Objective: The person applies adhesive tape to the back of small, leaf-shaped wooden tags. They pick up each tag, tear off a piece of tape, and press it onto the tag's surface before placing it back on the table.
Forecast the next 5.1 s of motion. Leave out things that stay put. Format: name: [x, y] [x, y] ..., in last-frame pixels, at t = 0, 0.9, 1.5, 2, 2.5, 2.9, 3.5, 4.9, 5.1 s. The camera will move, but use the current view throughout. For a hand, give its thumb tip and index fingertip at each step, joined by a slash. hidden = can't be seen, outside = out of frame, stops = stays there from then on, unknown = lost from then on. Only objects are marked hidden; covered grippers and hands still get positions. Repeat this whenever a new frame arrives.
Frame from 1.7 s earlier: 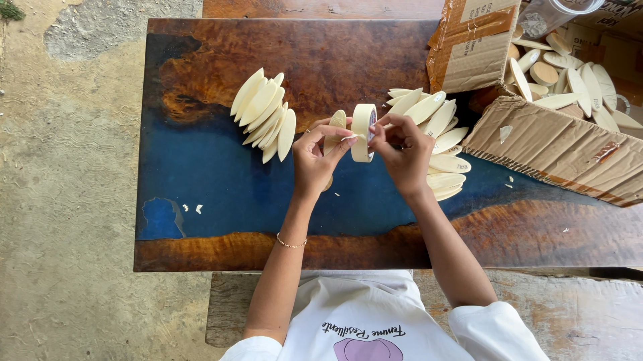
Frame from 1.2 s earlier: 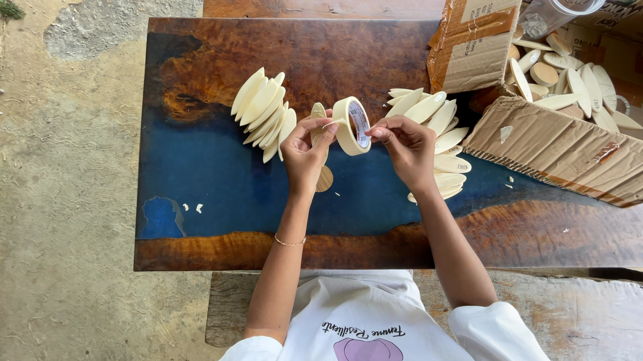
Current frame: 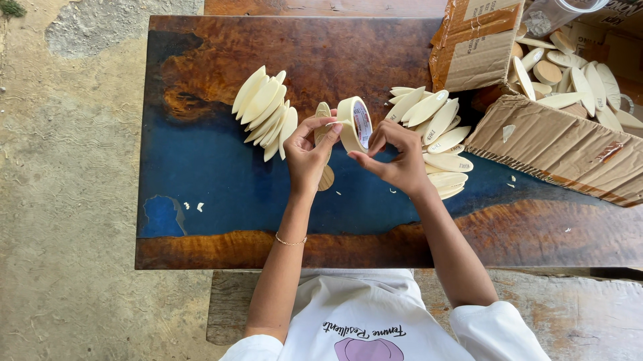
roll of cream adhesive tape: [355, 124] [363, 149] [363, 172] [375, 189] [382, 209] [367, 204] [370, 180] [371, 192] [365, 184]
leaf-shaped wooden tag: [323, 124] [319, 136] [316, 141] [328, 157] [295, 149] [347, 164] [341, 165] [352, 160] [349, 154]
left hand: [341, 125]/[336, 118] [343, 130]/[341, 131] [338, 138]/[337, 140] [337, 158]/[352, 143] [300, 147]/[294, 128] [340, 171]/[332, 153] [348, 174]/[338, 154] [352, 162]/[359, 144] [353, 154]/[361, 142]
right hand: [353, 148]/[366, 152] [348, 151]/[345, 125] [349, 161]/[342, 143] [366, 164]/[363, 164] [382, 183]/[377, 185] [380, 177]/[371, 176] [371, 180]/[373, 176] [369, 193]/[364, 192] [365, 197]/[360, 197]

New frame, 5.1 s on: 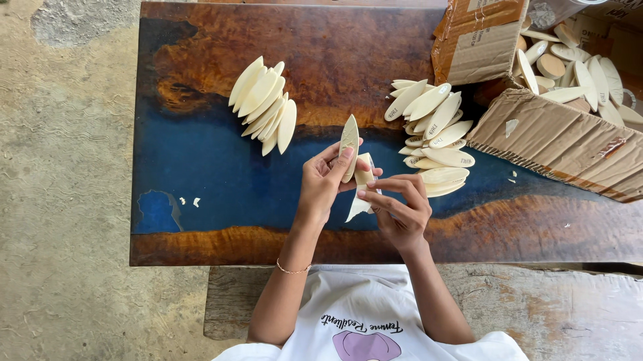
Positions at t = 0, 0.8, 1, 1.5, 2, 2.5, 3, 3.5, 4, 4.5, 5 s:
roll of cream adhesive tape: [366, 178] [361, 171] [358, 176] [361, 199] [363, 201] [370, 203] stops
leaf-shaped wooden tag: [349, 147] [336, 132] [335, 135] [342, 154] [345, 156] [350, 156] [366, 173] stops
left hand: [353, 148]/[361, 135] [340, 130]/[347, 123] [340, 134]/[346, 126] [348, 154]/[352, 144] [351, 155]/[353, 147] [353, 163]/[351, 148] [365, 180]/[375, 156] [356, 178]/[375, 157] [358, 179]/[376, 160] [358, 182]/[374, 166] [359, 183]/[375, 169]
right hand: [366, 191]/[360, 192] [365, 217]/[359, 219] [366, 224]/[359, 227] [377, 207]/[375, 207] [381, 204]/[379, 203] [383, 187]/[382, 182] [371, 177]/[377, 174] [366, 177]/[371, 177] [361, 179]/[366, 181] stops

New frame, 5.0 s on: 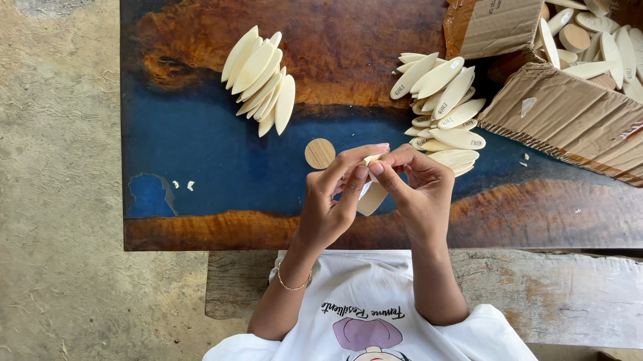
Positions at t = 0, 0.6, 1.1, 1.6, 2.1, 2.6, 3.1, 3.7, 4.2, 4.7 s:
left hand: [363, 168]/[382, 153] [370, 171]/[387, 152] [362, 172]/[380, 156] [362, 170]/[383, 155] [363, 170]/[384, 154] [366, 170]/[386, 155] [363, 170]/[386, 154] [366, 171]/[389, 155] [366, 174]/[386, 155] [356, 156]/[374, 139]
right hand: [364, 163]/[371, 166] [369, 167]/[376, 171] [370, 171]/[373, 171] [374, 171]/[375, 175] [375, 171]/[376, 174] [373, 173]/[378, 173] [372, 174]/[376, 175] [372, 176]/[377, 175] [367, 174]/[376, 173] [364, 172]/[372, 163]

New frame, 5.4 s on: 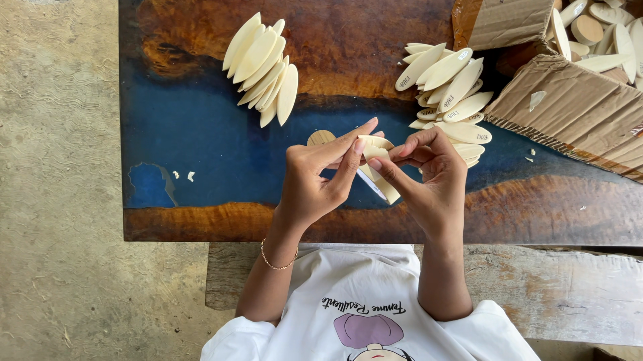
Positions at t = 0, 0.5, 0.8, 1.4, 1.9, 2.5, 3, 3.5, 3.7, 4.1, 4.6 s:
left hand: [359, 148]/[376, 125] [361, 150]/[377, 126] [361, 151]/[379, 128] [368, 153]/[380, 125] [365, 141]/[375, 118] [364, 142]/[376, 118] [366, 144]/[377, 121] [369, 139]/[376, 110] [368, 136]/[375, 108] stops

